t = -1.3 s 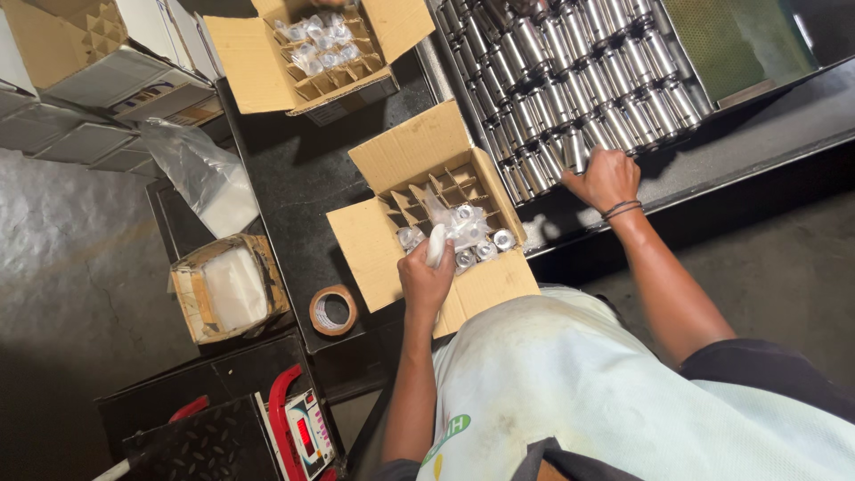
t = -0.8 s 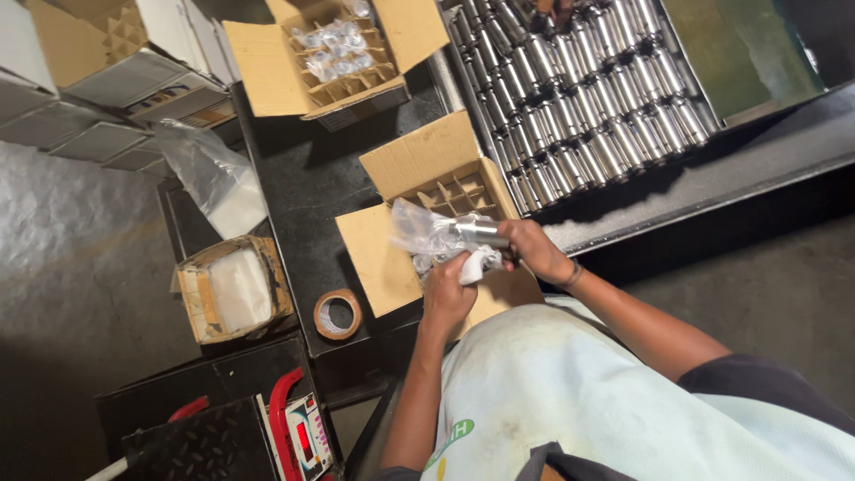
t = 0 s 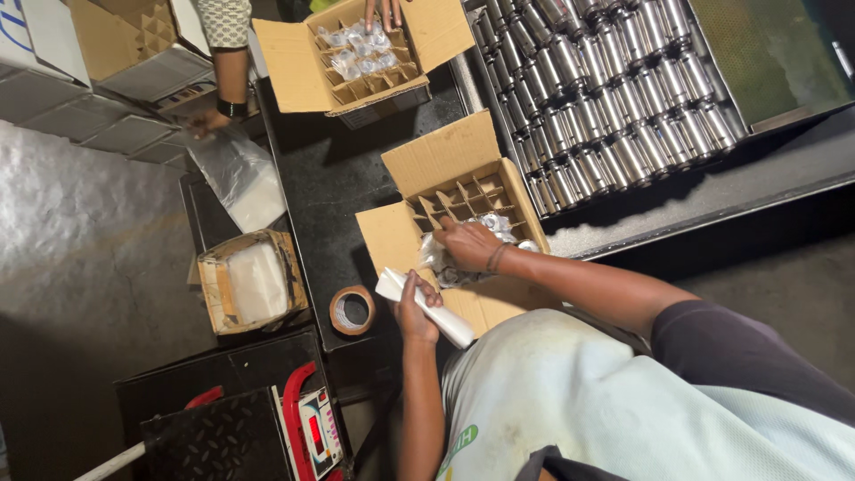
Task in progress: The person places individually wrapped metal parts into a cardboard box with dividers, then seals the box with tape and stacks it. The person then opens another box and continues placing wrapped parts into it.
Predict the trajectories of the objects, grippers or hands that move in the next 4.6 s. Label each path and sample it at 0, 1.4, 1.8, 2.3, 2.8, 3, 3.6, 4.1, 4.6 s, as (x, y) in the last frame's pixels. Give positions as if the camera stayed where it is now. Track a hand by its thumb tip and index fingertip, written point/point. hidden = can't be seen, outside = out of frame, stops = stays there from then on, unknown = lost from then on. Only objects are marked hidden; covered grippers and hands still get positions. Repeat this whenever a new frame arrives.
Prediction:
bundle of white plastic bags: (425, 306) (419, 285) (430, 261) (428, 245) (441, 247) (435, 257) (418, 259) (420, 255) (441, 249)
left hand: (411, 272)/(416, 279) (410, 272)/(417, 262) (413, 243)/(423, 240) (457, 232)/(425, 229) (428, 219)/(427, 217) (401, 224)/(393, 214) (401, 237)/(397, 230) (418, 237)/(411, 229) (431, 236)/(439, 220)
right hand: (447, 253)/(442, 236) (444, 286)/(440, 275) (448, 273)/(441, 265) (444, 254)/(447, 245) (462, 255)/(457, 245) (462, 277)/(463, 278) (456, 273)/(459, 273) (467, 273)/(461, 264) (472, 274)/(473, 266)

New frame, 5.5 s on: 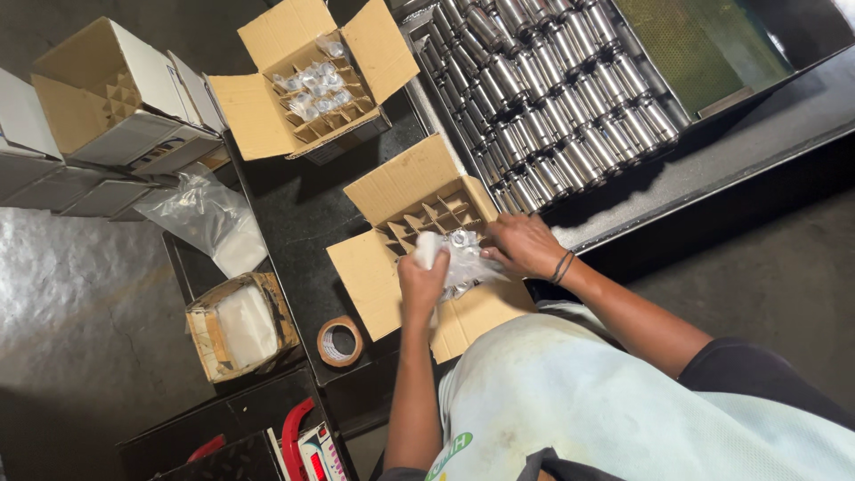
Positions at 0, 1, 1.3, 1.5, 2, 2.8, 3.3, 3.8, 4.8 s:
bundle of white plastic bags: (427, 250) (448, 261) (475, 262) (451, 292) (435, 318) (456, 259) (422, 267) (445, 278) (413, 343)
shiny metal cylinder: hidden (560, 171) (474, 241) (484, 274) (411, 241) stops
small clear plastic bag: (470, 266) (472, 247) (455, 246) (475, 271) (401, 239) (414, 239) stops
shiny metal cylinder: hidden hidden hidden hidden hidden hidden (538, 127) (452, 254) (388, 251)
small clear plastic bag: hidden hidden hidden hidden hidden (482, 279) (443, 244) (424, 240) (388, 251)
left hand: (449, 254)/(441, 254) (462, 256)/(454, 252) (487, 262)/(482, 253) (456, 266)/(460, 264) (422, 294)/(426, 291) (469, 259)/(458, 254) (438, 260)/(427, 263) (455, 276)/(452, 264) (396, 312)/(399, 318)
right hand: (484, 254)/(491, 241) (570, 183)/(583, 183) (507, 261)/(501, 240) (478, 263)/(472, 266) (430, 230)/(434, 219) (473, 276)/(459, 245) (530, 147)/(555, 161) (470, 264)/(463, 246) (378, 243)/(376, 240)

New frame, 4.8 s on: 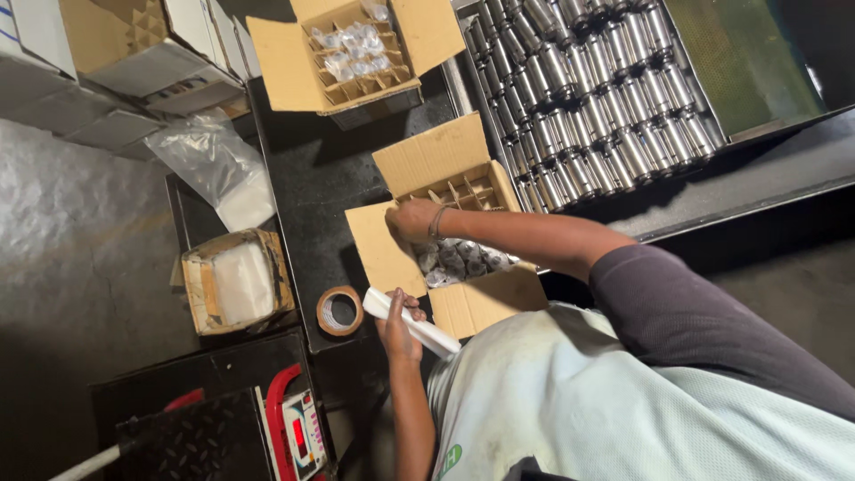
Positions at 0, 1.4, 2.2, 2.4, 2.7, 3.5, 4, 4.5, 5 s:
bundle of white plastic bags: (412, 323) (434, 254) (435, 253) (430, 252) (467, 273) (417, 319) (440, 295) (436, 257) (424, 262)
shiny metal cylinder: hidden hidden (571, 172) (523, 218) (473, 236) (411, 210) stops
small clear plastic bag: hidden (471, 248) (468, 243) (461, 233) (441, 219) (405, 208) stops
small clear plastic bag: hidden hidden hidden hidden hidden hidden (429, 259) (472, 253) (455, 255)
left hand: (399, 290)/(401, 296) (447, 262)/(440, 257) (455, 247)/(449, 255) (449, 242)/(443, 243) (467, 273)/(464, 257) (405, 285)/(407, 296) (417, 270)/(421, 254) (456, 264)/(450, 263) (443, 257)/(434, 263)
right hand: (392, 218)/(389, 215) (493, 250)/(488, 216) (561, 192)/(588, 197) (550, 205)/(530, 224) (488, 249)/(489, 246) (406, 213)/(399, 188) (434, 259)/(437, 255) (489, 255)/(483, 220) (551, 206)/(568, 175)

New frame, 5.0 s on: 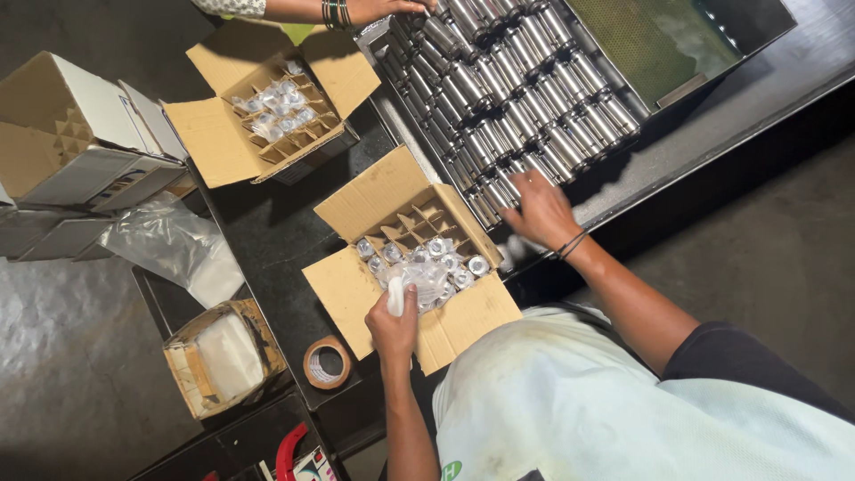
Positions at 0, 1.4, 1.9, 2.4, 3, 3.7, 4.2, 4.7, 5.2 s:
bundle of white plastic bags: (395, 295) (403, 300) (405, 302) (404, 299) (418, 321) (415, 332) (400, 351) (404, 338) (408, 278)
shiny metal cylinder: hidden hidden hidden (518, 180) (448, 300) (449, 311) (444, 274) (405, 249) (379, 236)
small clear plastic bag: (425, 281) (432, 283) (433, 285) (435, 285) (442, 298) (440, 310) (416, 277) (395, 249) (379, 236)
left hand: (412, 287)/(407, 294) (421, 289)/(417, 298) (424, 290)/(420, 300) (422, 288)/(420, 296) (423, 287)/(427, 290) (407, 301)/(412, 305) (381, 323)/(385, 329) (393, 310)/(388, 300) (419, 280)/(414, 277)
right hand: (506, 209)/(515, 175) (537, 195)/(552, 178) (536, 196)/(550, 178) (518, 200)/(531, 209) (445, 273)/(433, 276) (439, 296)/(428, 296) (468, 283)/(449, 259) (409, 262)/(402, 250) (439, 288)/(428, 262)

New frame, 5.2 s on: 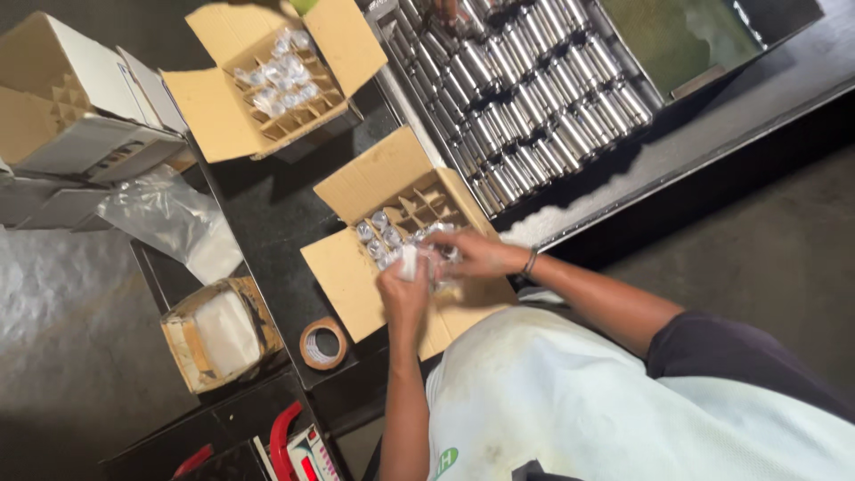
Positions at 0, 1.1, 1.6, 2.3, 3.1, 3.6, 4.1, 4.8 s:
bundle of white plastic bags: (407, 263) (426, 283) (403, 322) (423, 292) (418, 278) (409, 268) (406, 264) (437, 275)
shiny metal cylinder: hidden (431, 248) (456, 242) (395, 209) stops
small clear plastic bag: (430, 258) (387, 243) (433, 245) (395, 209) stops
shiny metal cylinder: hidden hidden hidden hidden hidden hidden (499, 121) (433, 237)
small clear plastic bag: hidden hidden hidden hidden (431, 258) (438, 251) (430, 238) (402, 220)
left hand: (419, 265)/(414, 262) (432, 276)/(432, 269) (387, 288)/(390, 295) (402, 266)/(412, 251) (439, 258)/(435, 263) (417, 264)/(412, 264) (419, 255)/(414, 257) (434, 272)/(429, 255)
right hand: (438, 275)/(429, 248) (445, 257)/(450, 244) (462, 259)/(456, 238) (422, 244)/(424, 242) (441, 265)/(423, 239) (449, 245)/(431, 218) (488, 140)/(512, 122) (453, 239)/(443, 238)

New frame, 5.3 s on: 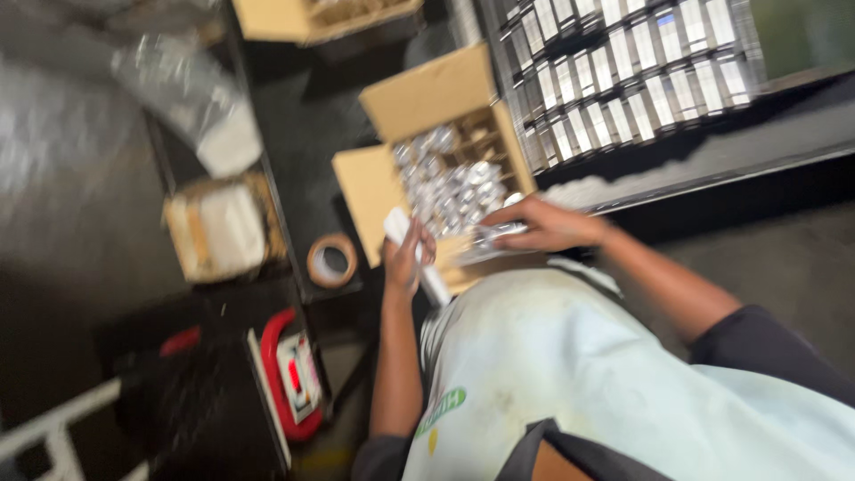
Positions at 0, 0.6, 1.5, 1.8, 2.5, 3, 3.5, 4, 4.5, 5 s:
bundle of white plastic bags: (417, 257) (426, 252) (436, 200) (452, 195) (428, 245) (440, 234) (437, 226) (434, 195) (446, 193) (442, 229)
shiny metal cylinder: (500, 234) (449, 160) stops
small clear plastic bag: (486, 242) (449, 160) stops
shiny metal cylinder: hidden hidden hidden (566, 85) (489, 149) (463, 133) stops
small clear plastic bag: hidden hidden (469, 192) (484, 185) (467, 139) (463, 133) stops
shiny metal cylinder: hidden hidden hidden hidden hidden hidden hidden hidden (533, 145) (495, 220)
small clear plastic bag: hidden hidden hidden hidden hidden hidden (481, 198) (468, 192) (481, 188) (489, 216)
left hand: (415, 221)/(418, 226) (426, 227)/(428, 217) (451, 197)/(438, 199) (467, 191)/(456, 196) (426, 206)/(430, 214) (441, 217)/(452, 211) (445, 202)/(452, 191) (447, 202)/(436, 199) (465, 189)/(453, 192) (451, 199)/(457, 205)
right hand: (506, 246)/(488, 228) (475, 164)/(475, 162) (583, 93)/(623, 60) (571, 105)/(578, 119) (485, 163)/(484, 146) (455, 124)/(478, 109) (471, 176)/(473, 185) (536, 137)/(561, 94) (552, 134)/(547, 158) (494, 211)/(484, 208)

